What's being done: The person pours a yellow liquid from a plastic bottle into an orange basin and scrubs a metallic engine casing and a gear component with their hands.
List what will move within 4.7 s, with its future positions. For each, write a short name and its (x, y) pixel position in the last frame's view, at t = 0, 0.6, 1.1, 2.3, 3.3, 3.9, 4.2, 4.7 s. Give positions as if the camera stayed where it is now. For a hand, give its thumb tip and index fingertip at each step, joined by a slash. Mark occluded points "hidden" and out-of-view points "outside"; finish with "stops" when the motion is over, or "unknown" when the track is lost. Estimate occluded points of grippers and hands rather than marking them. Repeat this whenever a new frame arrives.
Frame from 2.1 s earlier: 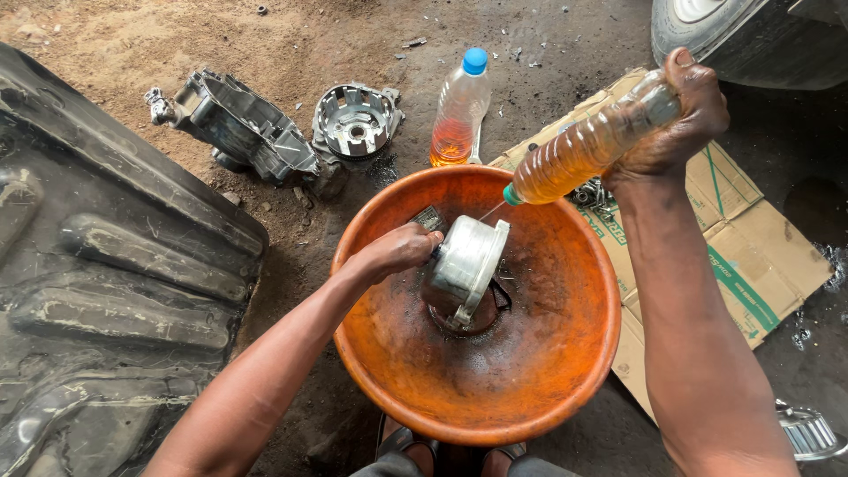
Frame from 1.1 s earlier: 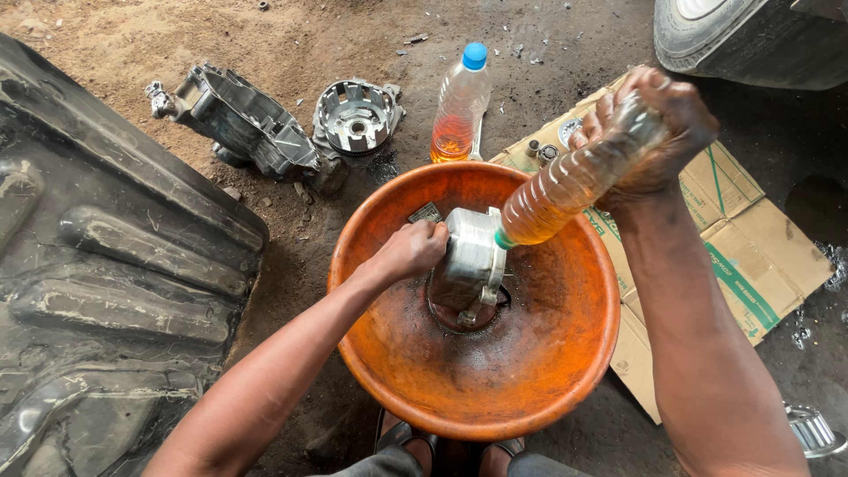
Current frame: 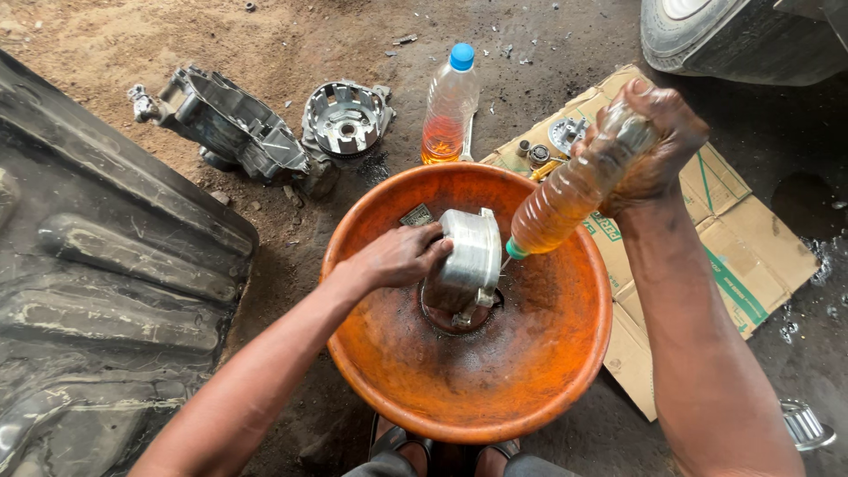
green-capped plastic bottle of yellow liquid: (578, 187) (580, 187) (576, 191) (580, 155) (563, 174) (540, 194) (530, 189) (551, 181)
silver metal engine cover: (465, 264) (469, 262) (470, 262) (453, 265) (454, 260) (453, 253) stops
left hand: (450, 243)/(445, 232) (447, 259)/(432, 246) (454, 263)/(433, 250) (449, 249)/(416, 278) (439, 262)/(422, 262) (442, 246)/(416, 260) (446, 244)/(417, 269) (444, 241)/(421, 268)
right hand: (639, 91)/(620, 113) (636, 86)/(623, 112) (637, 92)/(627, 137) (687, 53)/(671, 93) (641, 67)/(624, 83) (566, 108)/(563, 113) (553, 109)/(552, 112) (598, 93)/(594, 114)

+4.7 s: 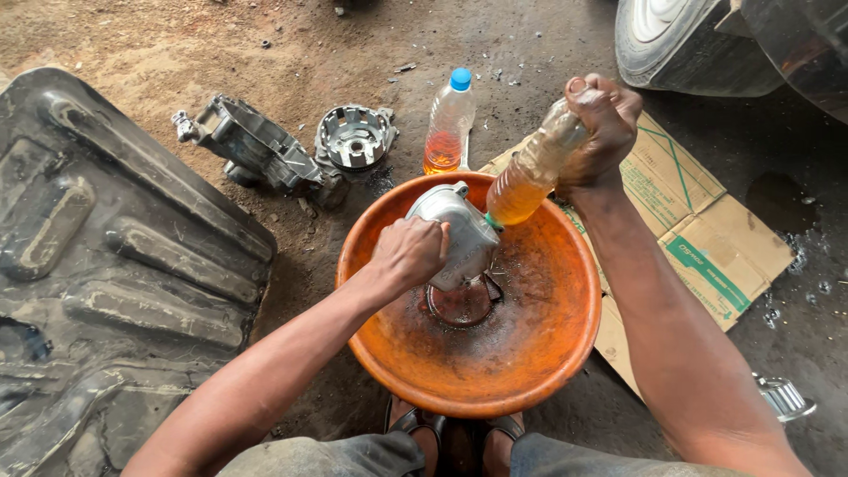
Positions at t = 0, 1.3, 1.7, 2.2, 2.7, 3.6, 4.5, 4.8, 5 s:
green-capped plastic bottle of yellow liquid: (537, 166) (562, 152) (569, 150) (577, 145) (585, 141) (596, 136) (592, 142) (581, 143) (578, 141)
silver metal engine cover: (452, 236) (454, 230) (455, 232) (457, 234) (457, 232) (460, 233) (459, 240) (472, 244) (478, 256)
left hand: (449, 226)/(428, 252) (421, 217)/(408, 248) (421, 217)/(408, 251) (415, 218)/(408, 250) (414, 215)/(408, 247) (420, 218)/(409, 249) (419, 225)/(406, 258) (439, 234)/(421, 261) (452, 245)/(425, 262)
right hand: (570, 91)/(569, 109) (631, 71)/(619, 92) (650, 64)/(639, 88) (649, 66)/(636, 82) (671, 62)/(662, 81) (683, 56)/(674, 88) (666, 63)/(661, 97) (669, 63)/(655, 92) (660, 62)/(647, 86)

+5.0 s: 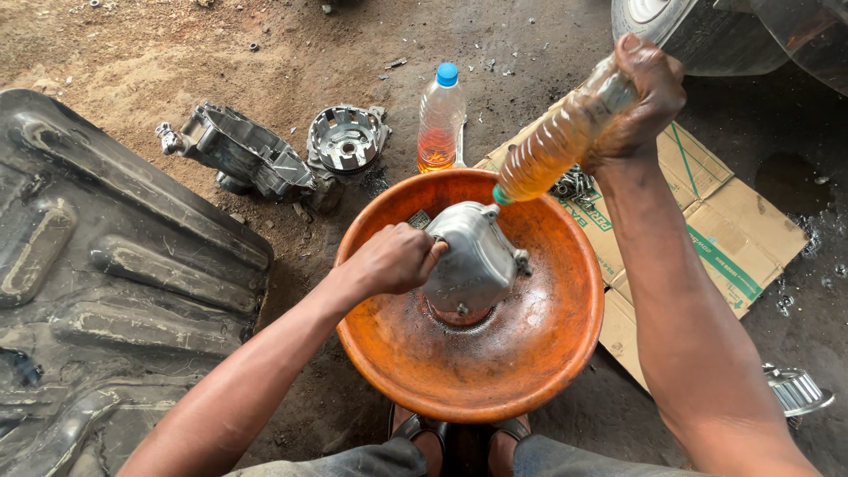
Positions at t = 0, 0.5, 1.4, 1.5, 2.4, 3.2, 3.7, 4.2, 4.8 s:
green-capped plastic bottle of yellow liquid: (564, 135) (555, 154) (517, 183) (512, 185) (511, 188) (515, 169) (526, 167) (514, 170) (495, 180)
silver metal engine cover: (470, 257) (466, 272) (445, 271) (439, 271) (452, 294) (442, 250) (426, 268) (473, 277) (472, 265)
left hand: (443, 247)/(417, 266) (443, 264)/(440, 258) (409, 244)/(423, 241) (405, 245)/(419, 243) (437, 288)/(428, 290) (450, 286)/(406, 227) (429, 268)/(394, 253) (435, 253)/(430, 266) (429, 242)/(432, 270)
right hand: (645, 48)/(633, 74) (619, 61)/(600, 85) (556, 105)/(548, 119) (550, 103)/(544, 127) (547, 110)/(543, 130) (570, 94)/(565, 117) (588, 91)/(571, 107) (576, 85)/(566, 111) (554, 91)/(541, 109)

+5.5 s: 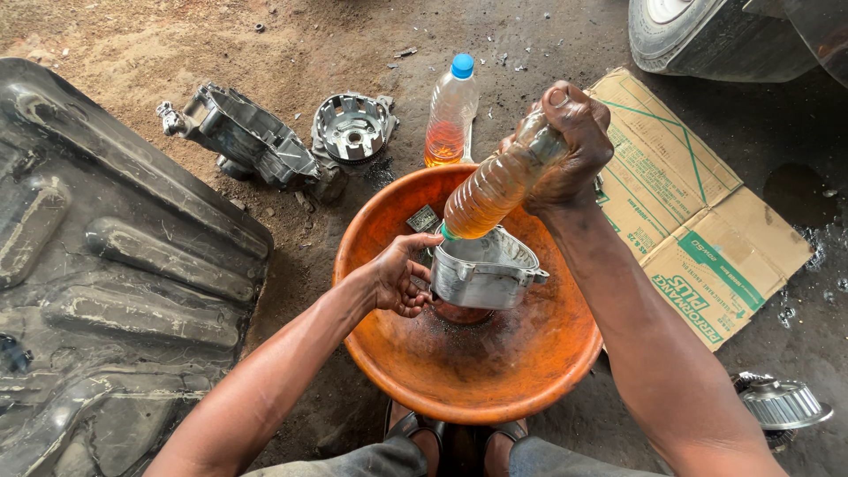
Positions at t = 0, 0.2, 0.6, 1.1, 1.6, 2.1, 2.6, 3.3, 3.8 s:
green-capped plastic bottle of yellow liquid: (504, 179) (503, 184) (519, 181) (535, 172) (565, 154) (581, 149) (578, 144) (585, 142) (567, 154)
silver metal engine cover: (484, 270) (480, 271) (469, 264) (456, 253) (435, 253) (424, 247) (412, 245) (403, 240) (415, 230)
left hand: (437, 235)/(434, 282) (435, 235)/(431, 281) (423, 231)/(427, 283) (408, 217)/(415, 274) (387, 226)/(413, 283) (374, 223)/(424, 249) (357, 217)/(419, 259) (356, 223)/(414, 257) (357, 228)/(412, 276)
right hand: (558, 93)/(547, 112) (556, 99)/(547, 118) (552, 94)/(550, 122) (566, 94)/(559, 110) (634, 72)/(617, 88) (681, 54)/(670, 87) (670, 57)/(661, 83) (697, 63)/(671, 91) (666, 74)/(649, 103)

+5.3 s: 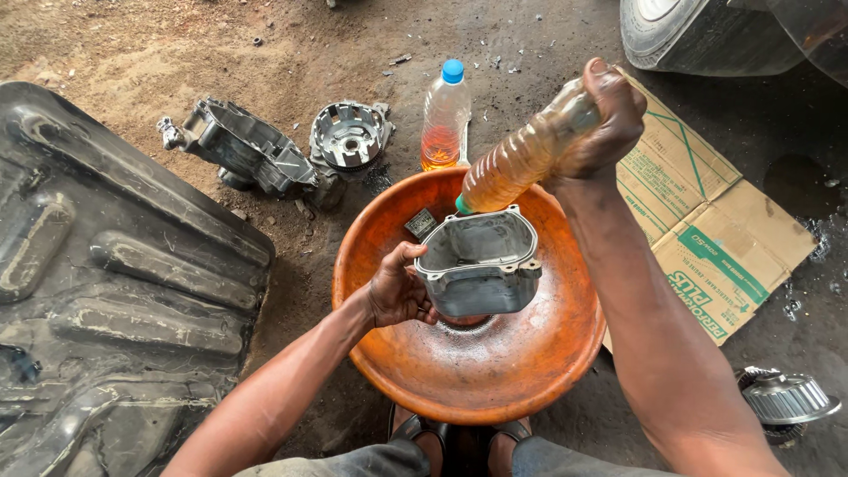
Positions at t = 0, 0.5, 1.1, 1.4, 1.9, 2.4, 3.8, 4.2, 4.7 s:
green-capped plastic bottle of yellow liquid: (529, 152) (527, 155) (509, 172) (499, 181) (494, 193) (483, 208) (517, 190) (528, 153) (522, 146)
silver metal engine cover: (480, 262) (485, 264) (482, 262) (477, 253) (470, 238) (458, 227) (462, 222) (465, 239) (485, 243)
left hand: (418, 245)/(453, 293) (423, 252)/(451, 288) (422, 267)/(448, 265) (423, 266)/(445, 247) (423, 274)/(435, 234) (428, 270)/(432, 231) (426, 248)/(428, 235) (419, 230)/(423, 258) (432, 230)/(457, 276)
right hand: (607, 71)/(586, 98) (601, 69)/(583, 99) (559, 88)/(547, 102) (561, 89)/(542, 109) (498, 129)/(503, 132) (492, 137)/(497, 160) (518, 120)/(525, 144) (532, 84)/(549, 115) (521, 78)/(544, 109)

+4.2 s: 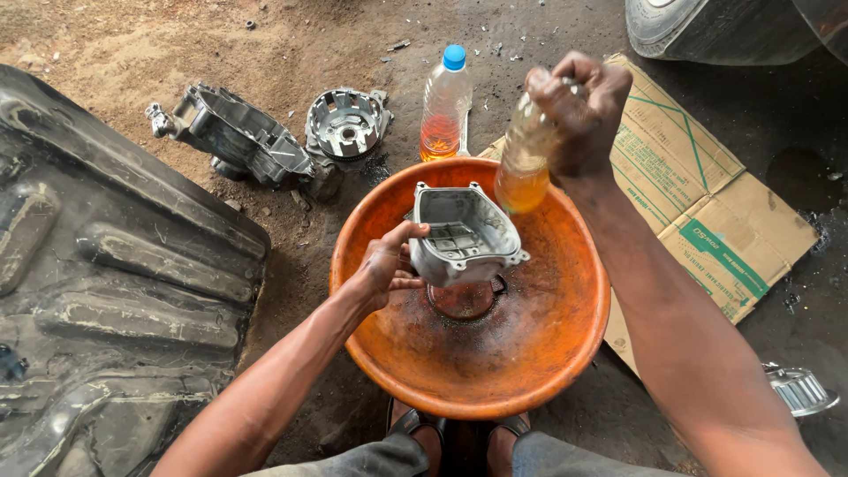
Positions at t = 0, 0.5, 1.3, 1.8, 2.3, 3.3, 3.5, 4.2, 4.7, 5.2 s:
green-capped plastic bottle of yellow liquid: (530, 150) (523, 142) (501, 158) (494, 165) (514, 151) (539, 156) (538, 155) (539, 166) (552, 155) (522, 165)
silver metal engine cover: (464, 236) (484, 240) (502, 246) (502, 249) (506, 256) (490, 254) (484, 249) (463, 238) (458, 239) (462, 248)
left hand: (417, 228)/(422, 256) (430, 227)/(456, 274) (451, 238)/(496, 286) (456, 243)/(497, 289) (460, 251)/(489, 296) (461, 257)/(453, 280) (459, 253)/(446, 270) (452, 258)/(419, 246) (408, 236)/(441, 261) (411, 244)/(441, 253)
right hand: (535, 78)/(551, 110) (523, 72)/(546, 104) (535, 84)/(540, 117) (525, 94)/(528, 125) (526, 86)/(535, 115) (545, 90)/(555, 114) (547, 87)/(554, 113) (555, 92)/(554, 104) (627, 78)/(619, 102) (575, 97)/(573, 104)

